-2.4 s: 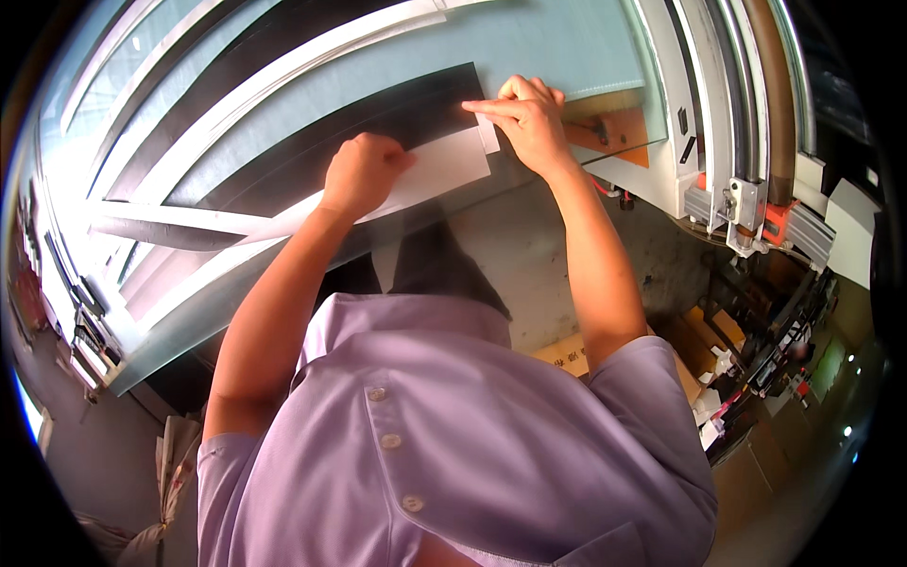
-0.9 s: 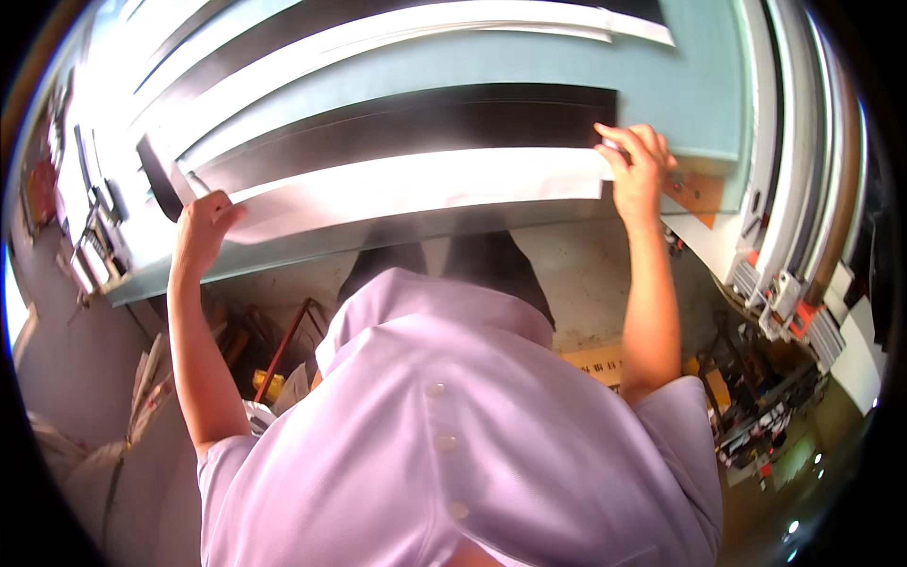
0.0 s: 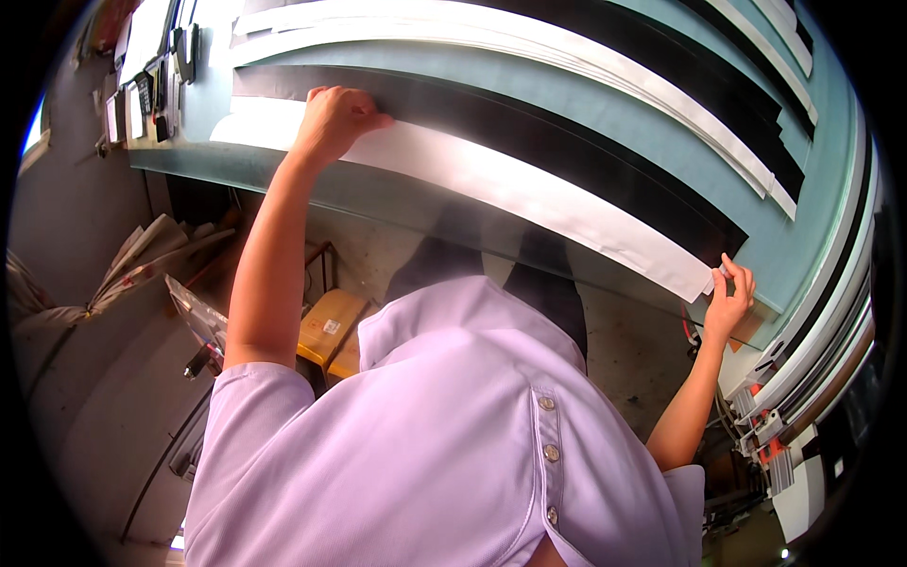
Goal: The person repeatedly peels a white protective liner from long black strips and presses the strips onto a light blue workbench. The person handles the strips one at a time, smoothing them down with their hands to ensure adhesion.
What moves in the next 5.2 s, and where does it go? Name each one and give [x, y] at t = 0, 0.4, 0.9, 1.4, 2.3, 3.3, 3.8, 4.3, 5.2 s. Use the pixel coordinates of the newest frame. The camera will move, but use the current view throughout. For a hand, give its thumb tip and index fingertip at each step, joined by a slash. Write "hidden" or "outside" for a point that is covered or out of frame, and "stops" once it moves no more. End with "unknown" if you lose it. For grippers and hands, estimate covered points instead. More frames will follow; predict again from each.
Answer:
wide black strip with white liner: [524, 137] [524, 137] [524, 137] [524, 137] [524, 137] [524, 137] [524, 137] [505, 125] [518, 117]
narrow black and white strip: [503, 181] [497, 179] [478, 192] [489, 195] [409, 168] [401, 172] [401, 172] [466, 177] [504, 164]
left hand: [386, 120]/[367, 122] [392, 125]/[369, 130] [399, 142]/[376, 144] [414, 146]/[388, 149] [277, 124]/[270, 129] [480, 119]/[442, 55] [281, 73]/[242, 56] [238, 89]/[235, 97] [358, 117]/[365, 72]
right hand: [715, 270]/[723, 256] [718, 270]/[727, 253] [462, 142]/[499, 85] [744, 249]/[774, 245] [559, 158]/[601, 116] [539, 141]/[574, 106] [732, 252]/[762, 245] [739, 262]/[751, 273] [708, 182]/[719, 174]

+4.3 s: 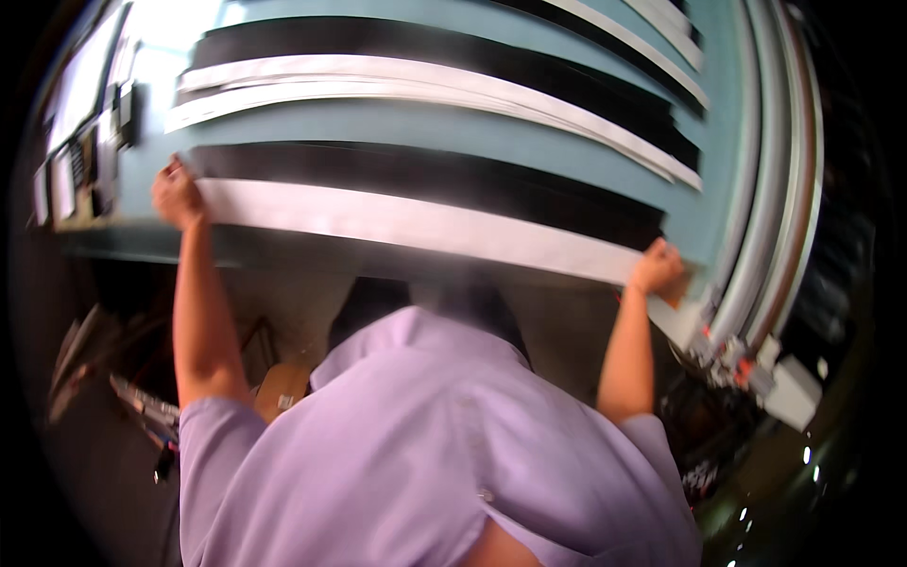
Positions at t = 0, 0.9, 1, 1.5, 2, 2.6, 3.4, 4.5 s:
wide black strip with white liner: [425, 170] [440, 160] stops
narrow black and white strip: [418, 223] [433, 202] [440, 181] stops
wide black strip with white liner: [425, 92] [425, 92] [437, 81] [430, 90] [406, 219] [413, 203] stops
narrow black and white strip: [567, 14] [567, 14] [567, 14] [567, 14] [567, 14] outside [428, 162] [418, 227]
left hand: [178, 155]/[172, 165] [309, 178]/[319, 132] [312, 174]/[322, 127] [415, 124]/[445, 67] [353, 236]/[374, 210] [371, 247]/[378, 209] [551, 282]/[564, 263] [574, 255]/[563, 254]
right hand: [658, 238]/[670, 243] [621, 182]/[629, 174] [616, 150]/[622, 142] [620, 169]/[619, 171] [673, 173]/[669, 170] [682, 107]/[682, 107] [609, 293]/[616, 293] [613, 256]/[616, 250]

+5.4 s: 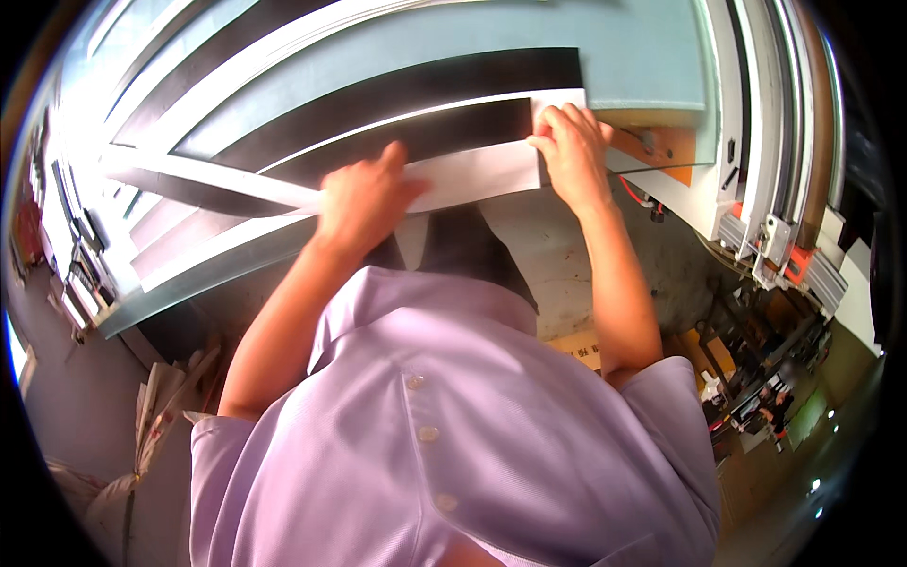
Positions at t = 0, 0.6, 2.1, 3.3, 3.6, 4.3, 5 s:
narrow black and white strip: [305, 201] [301, 226] [304, 199] [344, 195] [294, 201] [274, 212] [280, 214]
left hand: [420, 185]/[388, 172] [199, 253]/[194, 258] [216, 215]/[211, 225] [219, 220]/[210, 231] [225, 213]/[214, 224] [165, 252]/[164, 254] [166, 250]/[160, 256]
right hand: [531, 138]/[544, 136] [567, 136]/[578, 134] [502, 80]/[509, 58] [550, 47]/[582, 12] [296, 138]/[292, 87] [290, 139]/[306, 76] unknown

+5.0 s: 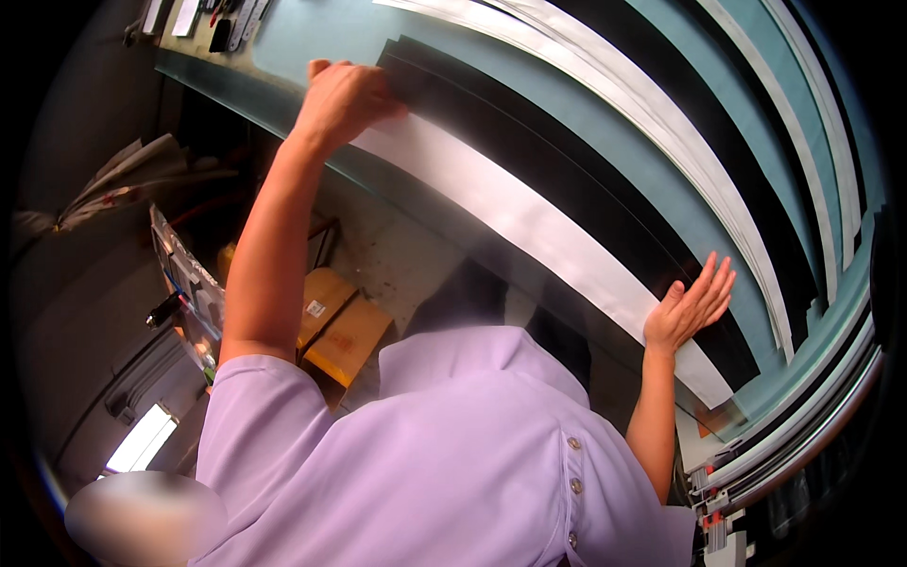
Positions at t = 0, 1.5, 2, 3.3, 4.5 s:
narrow black and white strip: [539, 234] [563, 241] [537, 216] [536, 213] [540, 221]
left hand: [394, 109]/[373, 101] [321, 74]/[325, 75] [403, 113]/[367, 111] [399, 133]/[389, 134] [387, 114]/[384, 111]

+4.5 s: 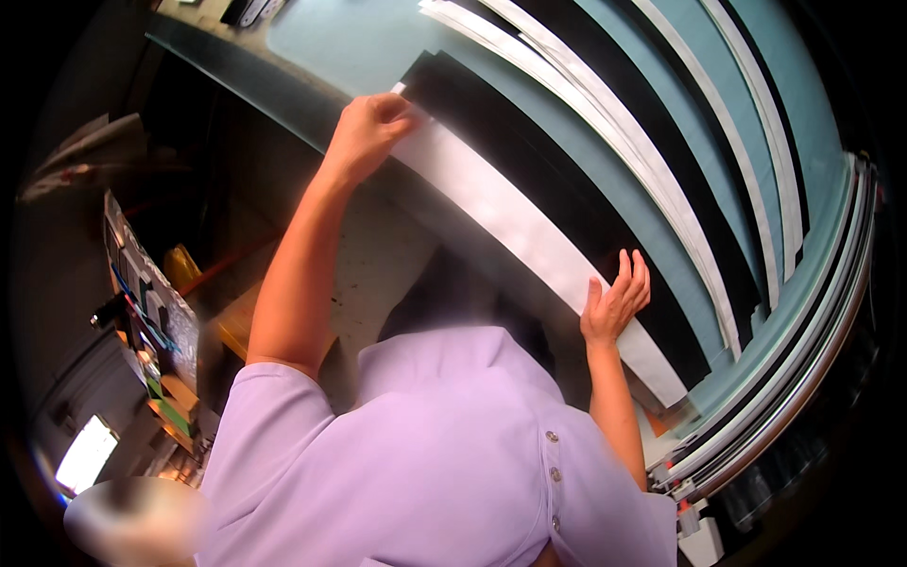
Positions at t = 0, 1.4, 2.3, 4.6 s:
wide black strip with white liner: [560, 203] [582, 249] hidden hidden
narrow black and white strip: [531, 238] [579, 281] [634, 326] [626, 326]
left hand: [410, 122]/[404, 119] [460, 102]/[498, 41] [613, 301]/[633, 287] [627, 298]/[615, 288]
right hand: [591, 274]/[625, 251] [625, 341]/[634, 340] [666, 388]/[668, 390] [674, 378]/[681, 378]

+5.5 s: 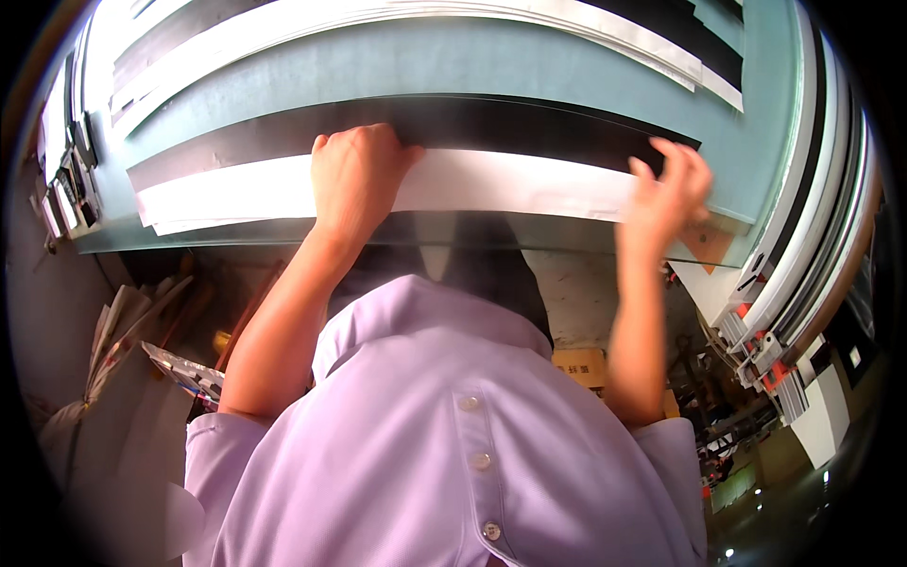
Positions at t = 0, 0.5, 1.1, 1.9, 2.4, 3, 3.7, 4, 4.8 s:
wide black strip with white liner: [418, 120] [418, 120] [418, 120] [418, 120] [418, 120] [418, 120] [418, 120] [418, 120] [400, 111]
narrow black and white strip: [411, 181] [414, 178] [369, 182] [243, 196] [219, 198] [230, 202] [230, 202] [230, 202] [370, 177]
left hand: [413, 150]/[387, 155] [407, 149]/[381, 157] [407, 153]/[377, 159] [170, 196]/[165, 200] [170, 196]/[166, 201] [163, 191]/[146, 195] [223, 120]/[174, 104] [168, 141]/[133, 138] [262, 163]/[241, 108]
right hand: [638, 164]/[650, 144] [547, 107]/[609, 64] [441, 86]/[485, 34] [479, 91]/[519, 41] [486, 89]/[521, 42] [483, 91]/[521, 43] [375, 83]/[413, 21] [641, 102]/[685, 88] [536, 149]/[568, 90]

